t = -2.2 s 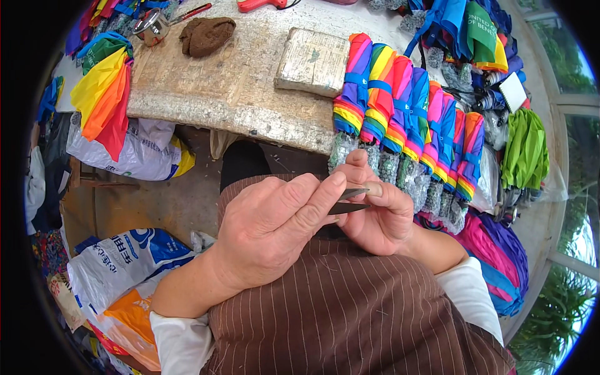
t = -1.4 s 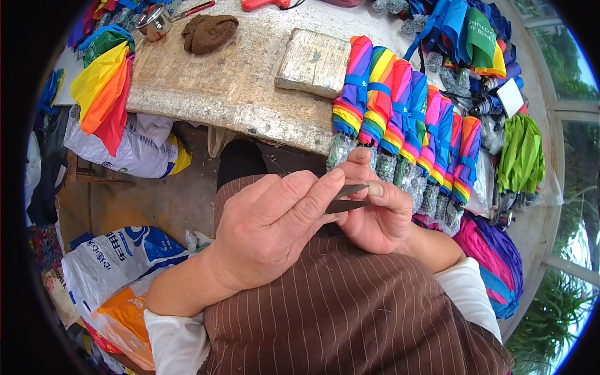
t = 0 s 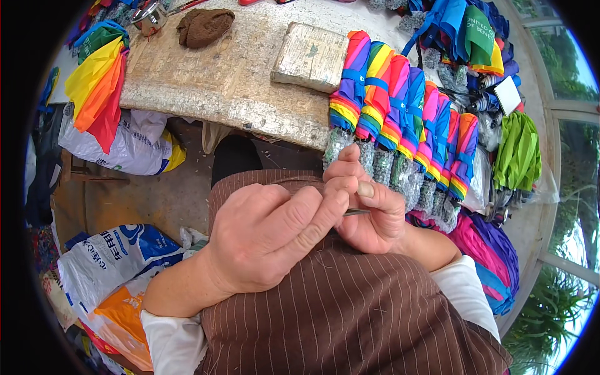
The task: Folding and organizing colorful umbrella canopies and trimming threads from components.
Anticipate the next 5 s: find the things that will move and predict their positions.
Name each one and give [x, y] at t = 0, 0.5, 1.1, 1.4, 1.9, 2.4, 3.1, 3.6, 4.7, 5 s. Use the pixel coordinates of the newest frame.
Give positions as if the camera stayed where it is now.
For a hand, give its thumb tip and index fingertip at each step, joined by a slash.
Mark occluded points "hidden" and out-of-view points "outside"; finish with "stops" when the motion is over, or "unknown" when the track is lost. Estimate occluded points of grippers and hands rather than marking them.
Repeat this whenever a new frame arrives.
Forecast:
thread snips with blue handles: [343, 212] [327, 203] [323, 204] [321, 205] [273, 220] [281, 210] [279, 211] [287, 209] [298, 200] [302, 192]
left hand: [304, 221]/[336, 186] [312, 217]/[328, 176] [310, 218]/[326, 181] [308, 218]/[325, 182] [320, 220]/[301, 194] [321, 212]/[315, 203] [316, 214]/[319, 208] [320, 216]/[323, 216] [321, 217]/[325, 175] [305, 208]/[319, 157]
right hand: [366, 193]/[353, 148] [370, 197]/[356, 149] [372, 200]/[358, 154] [371, 200]/[355, 152] [372, 199]/[353, 154] [350, 204]/[347, 168] [342, 214]/[359, 194] [351, 200]/[350, 167] [368, 182]/[337, 157] [357, 187]/[333, 149]

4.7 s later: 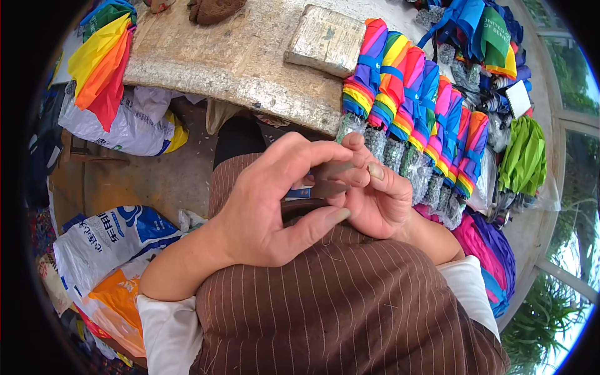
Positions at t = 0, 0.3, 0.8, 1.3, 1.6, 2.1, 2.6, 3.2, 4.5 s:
thread snips with blue handles: [312, 183] [317, 175] [332, 168] [347, 163] [350, 167] [349, 167] [345, 166] [353, 175] [350, 175]
left hand: [335, 203]/[343, 157] [318, 192]/[338, 137] [323, 191]/[364, 154] [337, 184]/[379, 149] [337, 187]/[379, 153] [339, 184]/[378, 149] [337, 187]/[375, 152] stops
right hand: [386, 169]/[355, 140] [375, 173]/[352, 131] [378, 176]/[348, 133] [391, 174]/[365, 139] [393, 173]/[368, 138] [389, 172]/[363, 139] [396, 173]/[366, 143] [388, 171]/[355, 139] [379, 168]/[356, 140]

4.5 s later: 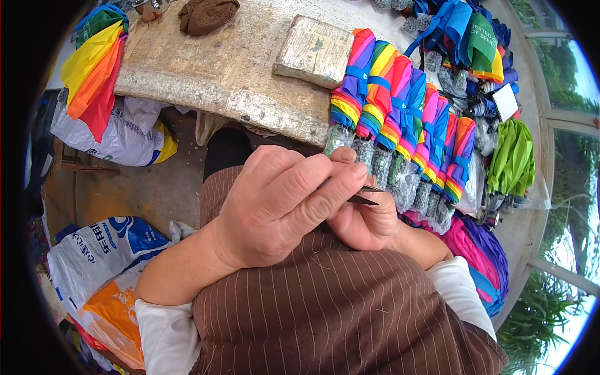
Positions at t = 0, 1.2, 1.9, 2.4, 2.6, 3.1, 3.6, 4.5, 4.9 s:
thread snips with blue handles: [339, 190] [339, 190] [339, 188] [320, 179] [297, 187] [304, 203] [314, 212] [316, 212] [309, 216]
left hand: [327, 205]/[365, 171] [324, 206]/[359, 173] [323, 203]/[357, 167] [324, 194]/[337, 151] [322, 201]/[320, 141] [333, 237]/[319, 141] [347, 247]/[339, 136] [341, 222]/[343, 147] [332, 220]/[334, 154]
right hand: [368, 182]/[345, 155] [369, 178]/[345, 153] [371, 181]/[343, 150] [372, 174]/[344, 148] [375, 173]/[352, 144] [366, 193]/[352, 157] [356, 198]/[336, 165] [361, 198]/[348, 177] [357, 205]/[344, 181]

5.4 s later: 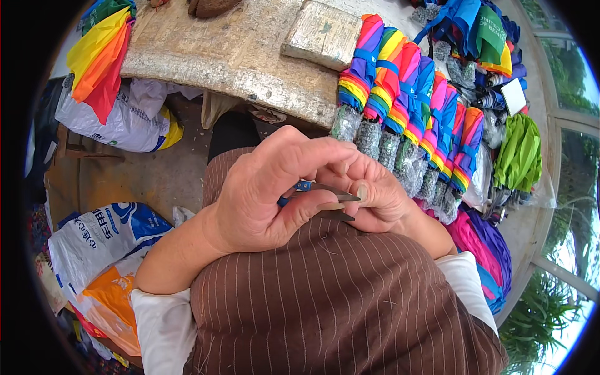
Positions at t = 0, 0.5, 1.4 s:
thread snips with blue handles: [312, 196] [290, 178] [292, 168]
left hand: [337, 204]/[347, 147] [316, 180]/[313, 129] [313, 163]/[313, 123]
right hand: [362, 192]/[342, 166] [373, 179]/[350, 158] [382, 147]/[357, 121]

